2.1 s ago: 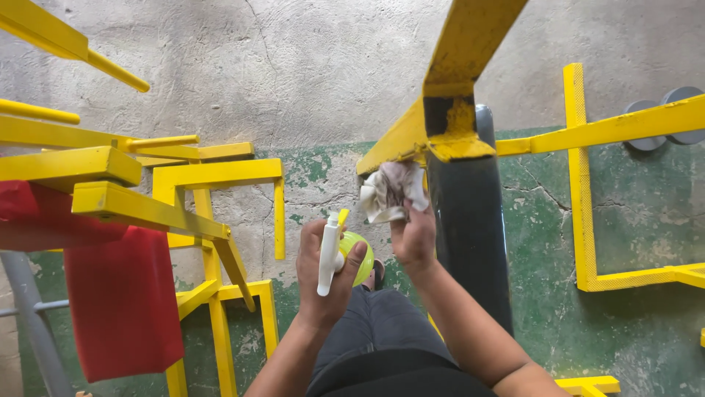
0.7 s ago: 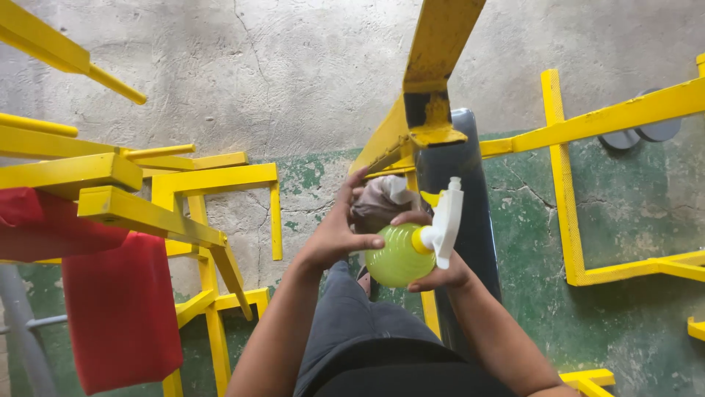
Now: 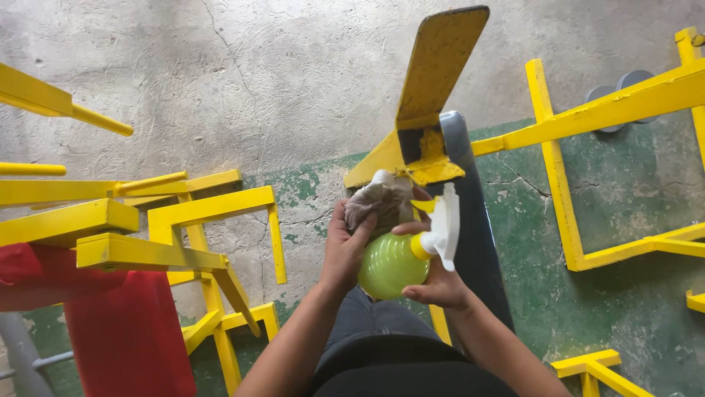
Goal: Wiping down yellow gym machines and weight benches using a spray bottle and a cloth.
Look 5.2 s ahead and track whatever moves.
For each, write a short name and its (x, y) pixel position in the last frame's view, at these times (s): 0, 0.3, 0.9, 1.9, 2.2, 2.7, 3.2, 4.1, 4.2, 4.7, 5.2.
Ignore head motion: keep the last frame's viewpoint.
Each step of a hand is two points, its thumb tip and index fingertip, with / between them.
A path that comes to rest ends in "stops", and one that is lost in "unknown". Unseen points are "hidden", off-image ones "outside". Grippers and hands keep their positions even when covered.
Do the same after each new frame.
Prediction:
yellow-green spray bottle with white trigger: (405, 258) (407, 258) (451, 240) (445, 179) (416, 192) (431, 183) (417, 185) (420, 178) (418, 180) (407, 184) (406, 179)
dirty white cloth: (380, 202) (385, 205) (369, 195) (387, 145) (362, 154) (384, 127) (367, 147) (377, 131) (371, 142) (350, 157) (344, 166)
left hand: (373, 213)/(368, 205) (377, 217)/(369, 208) (355, 208)/(349, 197) (391, 183)/(366, 125) (376, 173)/(365, 145) (386, 161)/(381, 117) (376, 167)/(364, 137) (383, 157)/(369, 119) (381, 166)/(362, 135) (359, 169)/(353, 147) (349, 173)/(347, 159)
right hand: (403, 290)/(402, 229) (404, 254)/(409, 238) (453, 221)/(453, 209) (420, 162)/(433, 135) (403, 162)/(423, 134) (407, 155)/(424, 128) (409, 160)/(431, 127) (412, 155)/(430, 119) (413, 161)/(427, 122) (411, 168)/(422, 141) (415, 168)/(419, 151)

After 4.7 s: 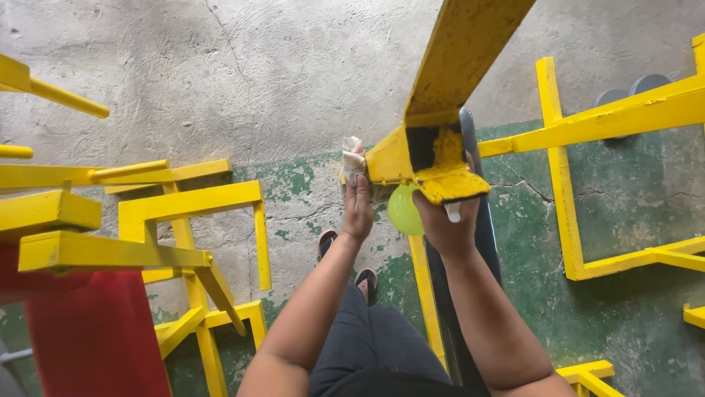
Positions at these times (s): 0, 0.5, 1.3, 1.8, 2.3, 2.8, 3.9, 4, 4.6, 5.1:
yellow-green spray bottle with white trigger: (414, 207) (413, 201) (405, 220) (404, 227) (410, 232) (413, 223) (412, 230) (414, 229) (406, 220) (404, 214)
dirty white cloth: (352, 161) (345, 165) (368, 162) (363, 168) (404, 138) (397, 148) (390, 167) (389, 170) (400, 150) (408, 128)
left hand: (362, 176)/(357, 150) (351, 173)/(350, 157) (378, 194)/(376, 158) (367, 188)/(370, 161) (378, 137)/(397, 181) (379, 146)/(402, 175) (379, 162)/(388, 171) (380, 164)/(387, 173) (392, 151)/(409, 160) (399, 132)/(418, 152)
right hand: (419, 188)/(435, 162) (424, 190)/(431, 171) (404, 204)/(422, 177) (401, 206)/(421, 174) (423, 199)/(433, 174) (412, 200)/(445, 167) (426, 230)/(445, 205) (428, 227)/(450, 200) (407, 203)/(436, 175) (406, 201)/(437, 174)

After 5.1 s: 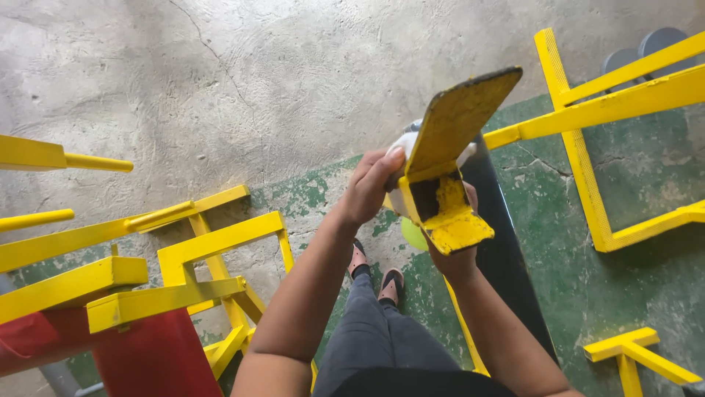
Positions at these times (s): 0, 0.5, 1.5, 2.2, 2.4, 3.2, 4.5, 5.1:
yellow-green spray bottle with white trigger: (415, 232) (420, 237) (419, 199) (418, 215) (418, 221) (419, 218) (408, 199) (413, 207)
dirty white cloth: (404, 146) (398, 153) (361, 118) hidden hidden (354, 131) (387, 133) (405, 143)
left hand: (395, 153)/(420, 168) (386, 161)/(405, 179) (357, 129)/(370, 126) (353, 79)/(348, 99) unknown
right hand: (416, 217)/(443, 186) (424, 215)/(451, 187) (421, 194)/(449, 152) (419, 206)/(434, 165) (422, 212)/(434, 173) (421, 207)/(437, 173) (406, 204)/(393, 169) (411, 207)/(397, 170)

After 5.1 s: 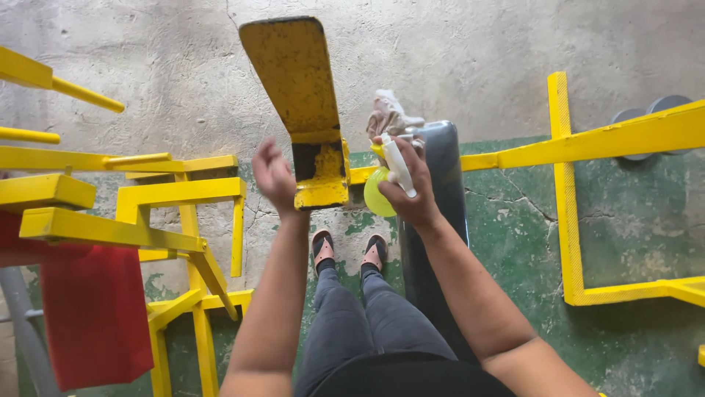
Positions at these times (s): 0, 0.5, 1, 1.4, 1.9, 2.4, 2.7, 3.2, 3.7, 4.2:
yellow-green spray bottle with white trigger: (387, 184) (396, 199) (391, 210) (390, 226) (372, 240) (366, 243) (360, 243) (368, 235) (368, 236) (369, 228)
dirty white cloth: (391, 118) (399, 135) (404, 148) (405, 166) (392, 174) (375, 117) (390, 138) (401, 133) (398, 132) (394, 120)
left hand: (293, 153)/(290, 142) (418, 218)/(376, 170) (417, 215)/(373, 172) (403, 223)/(377, 182) (384, 237)/(359, 195) (378, 240)/(349, 193) (371, 244)/(350, 199) (382, 233)/(368, 195) (377, 235)/(371, 194) (374, 228)/(370, 184)
right hand: (384, 184)/(378, 142) (394, 201)/(384, 159) (397, 220)/(392, 152) (400, 201)/(417, 141) (405, 167)/(387, 156) (388, 139)/(374, 113) (385, 169)/(377, 157) (388, 164)/(384, 147) (392, 168)/(386, 154) (397, 152)/(390, 132)

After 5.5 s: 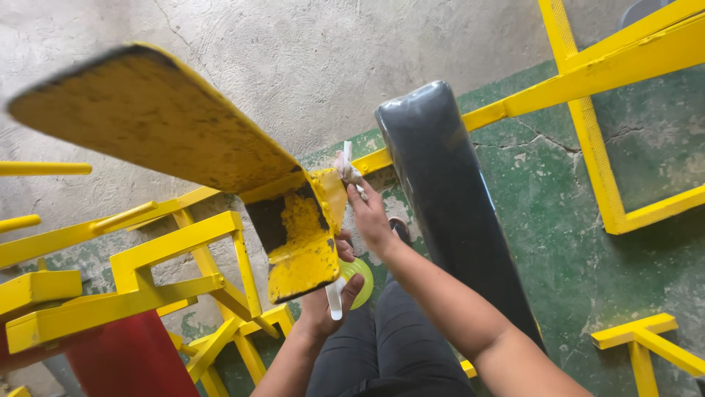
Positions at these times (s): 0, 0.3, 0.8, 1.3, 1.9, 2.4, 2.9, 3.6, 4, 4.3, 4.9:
yellow-green spray bottle with white trigger: (348, 286) (341, 291) (355, 315) (326, 333) (315, 318) (309, 307) (302, 306) (290, 309) (277, 306) stops
dirty white cloth: (349, 169) (342, 167) (353, 183) (367, 192) (391, 208) (389, 212) (389, 205) (383, 249) (354, 221) (358, 218) (382, 254)
left hand: (364, 277)/(352, 258) (354, 276)/(341, 253) (368, 293)/(366, 277) (347, 295)/(323, 263) (332, 304)/(310, 273) (329, 297)/(309, 270) (324, 297)/(305, 267) (312, 301)/(295, 271) (296, 297)/(283, 266) (295, 299)/(283, 267) (298, 305)/(285, 271)
right hand: (351, 187)/(341, 176) (358, 203)/(342, 179) (354, 221)/(349, 193) (357, 207)/(339, 213) (367, 279)/(364, 230) (379, 205)/(380, 199) (376, 197)/(384, 189) (364, 238)/(381, 229) (334, 233)/(346, 219) (335, 234)/(351, 212) (356, 253)/(363, 244)

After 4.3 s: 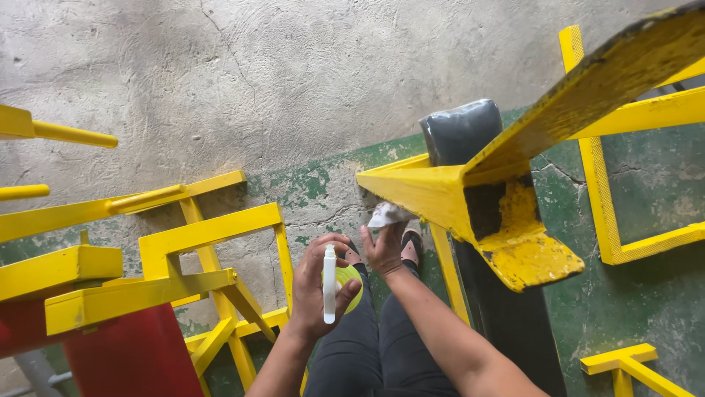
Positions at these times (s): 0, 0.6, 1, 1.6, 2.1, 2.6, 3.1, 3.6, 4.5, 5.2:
yellow-green spray bottle with white trigger: (340, 287) (344, 290) (343, 289) (345, 288) (359, 311) (386, 366) (386, 388) outside outside outside
dirty white cloth: (388, 215) (429, 246) (417, 241) (388, 224) (402, 241) (447, 298) (377, 304) (378, 289) (413, 320) (370, 230)
left hand: (363, 279)/(345, 246) (367, 284)/(349, 250) (366, 283)/(348, 250) (369, 283)/(350, 251) (388, 308)/(369, 267) (416, 358)/(394, 311) (409, 375)/(382, 329) (414, 387)/(381, 338) (416, 396)/(382, 347) (410, 393)/(377, 347)
right hand: (362, 229)/(382, 208) (399, 245)/(411, 233) (401, 226)/(405, 225) (383, 224)/(393, 210) (433, 243)/(435, 231) (491, 343)/(462, 309) (407, 313)/(392, 314) (398, 321)/(383, 294) (402, 374)/(408, 343) (389, 268)/(370, 266)

